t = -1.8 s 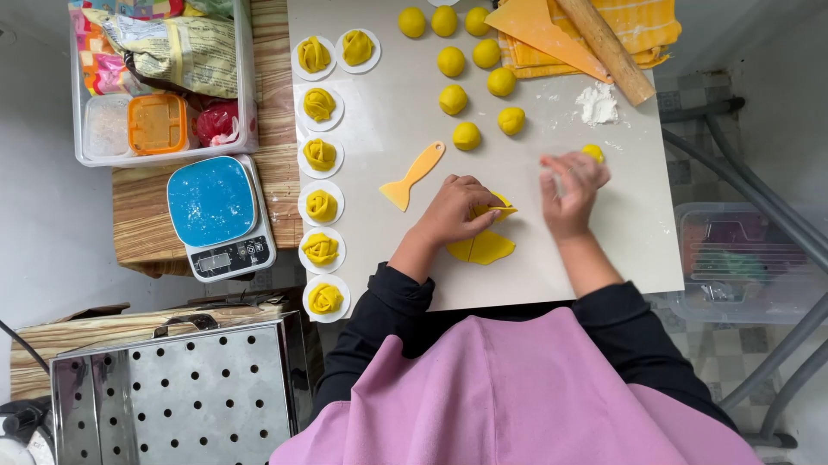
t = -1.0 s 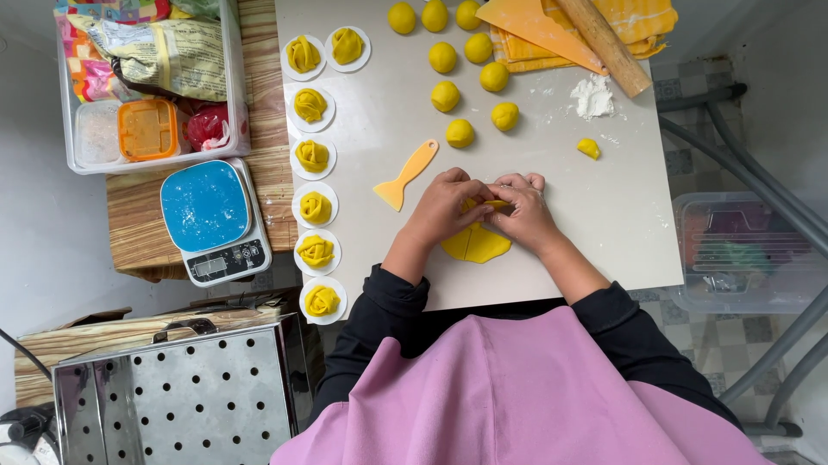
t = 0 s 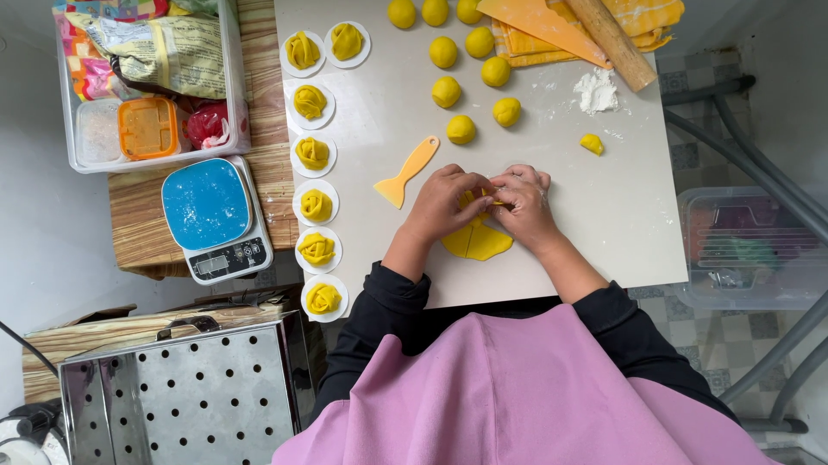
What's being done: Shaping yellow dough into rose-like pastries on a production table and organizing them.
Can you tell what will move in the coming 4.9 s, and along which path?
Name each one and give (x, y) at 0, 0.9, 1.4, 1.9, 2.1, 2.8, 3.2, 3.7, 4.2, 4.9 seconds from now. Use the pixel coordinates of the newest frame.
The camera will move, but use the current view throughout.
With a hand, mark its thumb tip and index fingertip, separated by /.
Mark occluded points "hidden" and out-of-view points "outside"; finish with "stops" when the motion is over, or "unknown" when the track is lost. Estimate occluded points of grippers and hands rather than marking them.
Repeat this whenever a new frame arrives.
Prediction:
left hand: (492, 198)/(490, 192) (497, 207)/(487, 192) (485, 205)/(495, 174) (489, 201)/(492, 187) (487, 199)/(488, 193) (479, 212)/(476, 207) (471, 221)/(471, 217) (468, 220)/(472, 216) (468, 217)/(473, 216) (470, 236)/(472, 225)
right hand: (479, 203)/(485, 201) (480, 202)/(490, 203) (487, 198)/(488, 182) (495, 199)/(497, 175) (492, 203)/(498, 177) (494, 220)/(497, 197) (494, 224)/(495, 201) (486, 233)/(489, 205) (486, 229)/(483, 206) (492, 228)/(486, 202)

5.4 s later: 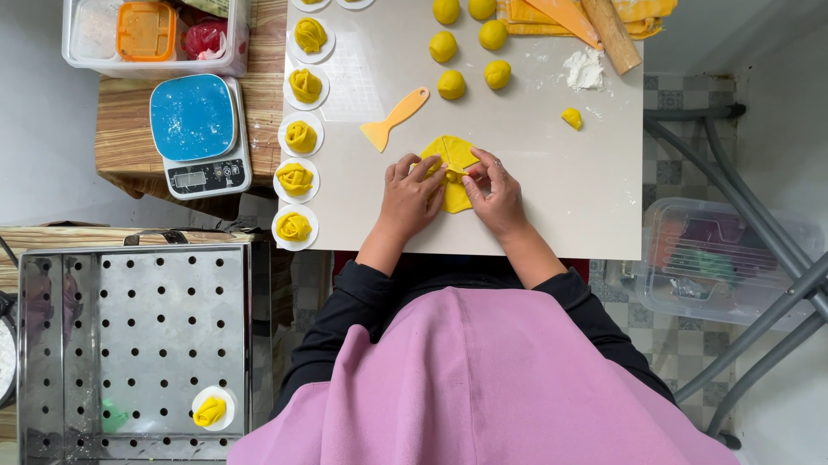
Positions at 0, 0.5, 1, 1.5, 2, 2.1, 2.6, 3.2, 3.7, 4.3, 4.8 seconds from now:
right hand: (467, 178)/(473, 150) (464, 176)/(463, 171) (464, 180)/(466, 173) (462, 179)/(467, 179) (460, 183)/(469, 182) (461, 182)/(469, 184) (470, 185)/(469, 183) (463, 196)/(464, 183) (460, 201)/(464, 187) (458, 198)/(463, 174) (461, 195)/(464, 177)

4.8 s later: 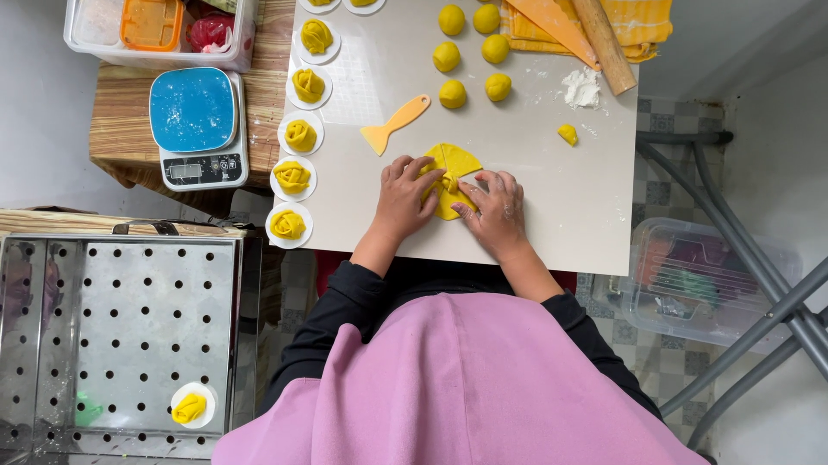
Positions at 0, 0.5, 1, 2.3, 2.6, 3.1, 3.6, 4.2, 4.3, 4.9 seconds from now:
left hand: (432, 191)/(441, 174) (432, 192)/(441, 175) (431, 190)/(441, 175) (435, 190)/(444, 177) (436, 191)/(445, 178) (437, 191)/(445, 181) (436, 190)/(443, 179) (425, 180)/(431, 169) (423, 178)/(426, 165) (420, 177)/(418, 158)

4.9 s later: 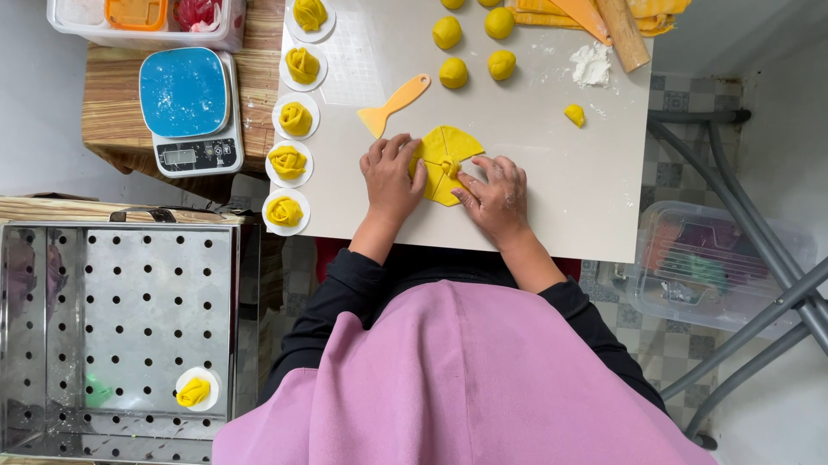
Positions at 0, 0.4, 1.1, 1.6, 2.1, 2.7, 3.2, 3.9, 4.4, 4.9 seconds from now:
left hand: (419, 162)/(416, 142) (415, 161)/(414, 144) (409, 159)/(404, 160) (417, 156)/(412, 161) (428, 163)/(424, 154) (434, 173)/(421, 164) (431, 180)/(427, 179) (435, 185)/(422, 188) (433, 180)/(423, 190) (441, 186)/(433, 192)
right hand: (454, 191)/(459, 176) (468, 177)/(472, 170) (480, 165)/(478, 165) (476, 166)/(473, 161) (427, 176)/(426, 158) (434, 163)/(437, 161) (428, 176)/(433, 164) (433, 169)/(435, 162) (432, 150)/(432, 146) (434, 151)/(434, 146)

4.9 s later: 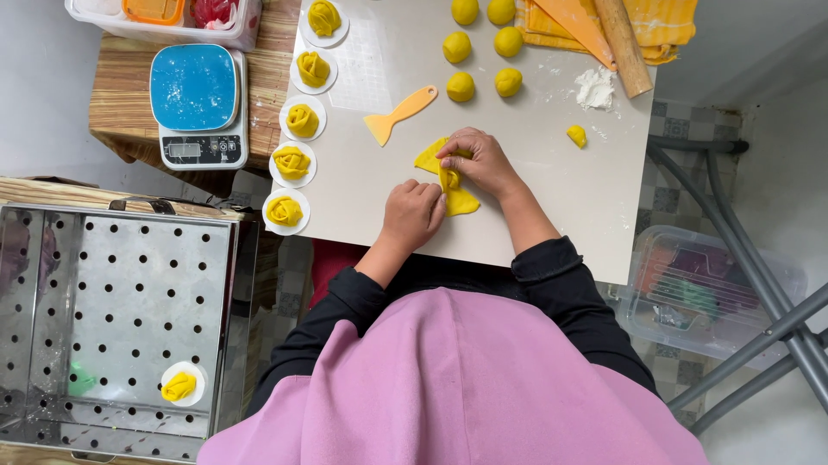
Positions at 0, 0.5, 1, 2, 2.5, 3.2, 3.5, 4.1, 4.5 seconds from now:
right hand: (439, 161)/(439, 156) (442, 158)/(444, 154) (447, 157)/(452, 157) (452, 158)/(454, 158) (453, 159)/(454, 141) (451, 155)/(453, 134) stops

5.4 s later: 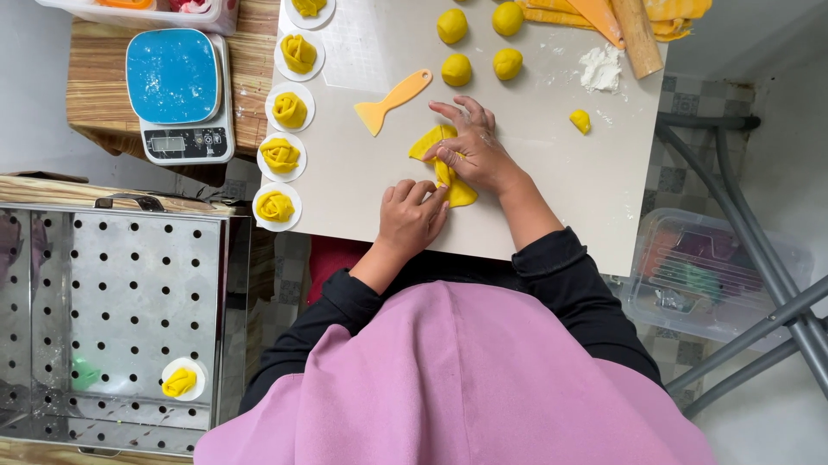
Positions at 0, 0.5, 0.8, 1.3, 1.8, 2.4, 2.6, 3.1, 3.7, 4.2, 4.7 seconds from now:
left hand: (445, 203)/(445, 189) (445, 200)/(441, 188) (443, 196)/(439, 173) (445, 199)/(443, 172) (456, 204)/(443, 157) (460, 191)/(444, 154) (462, 193)/(447, 156) (464, 190)/(451, 156) (449, 166)/(440, 139) (445, 139)/(449, 132) (440, 145)/(438, 143)
right hand: (437, 151)/(423, 156) (440, 152)/(438, 159) (441, 152)/(438, 161) (447, 139)/(439, 148) (464, 123)/(462, 118) (456, 128)/(453, 122) (452, 129)/(452, 127) (449, 128)/(448, 127) (448, 131)/(451, 133) (446, 133)/(450, 133) (460, 150)/(466, 149)

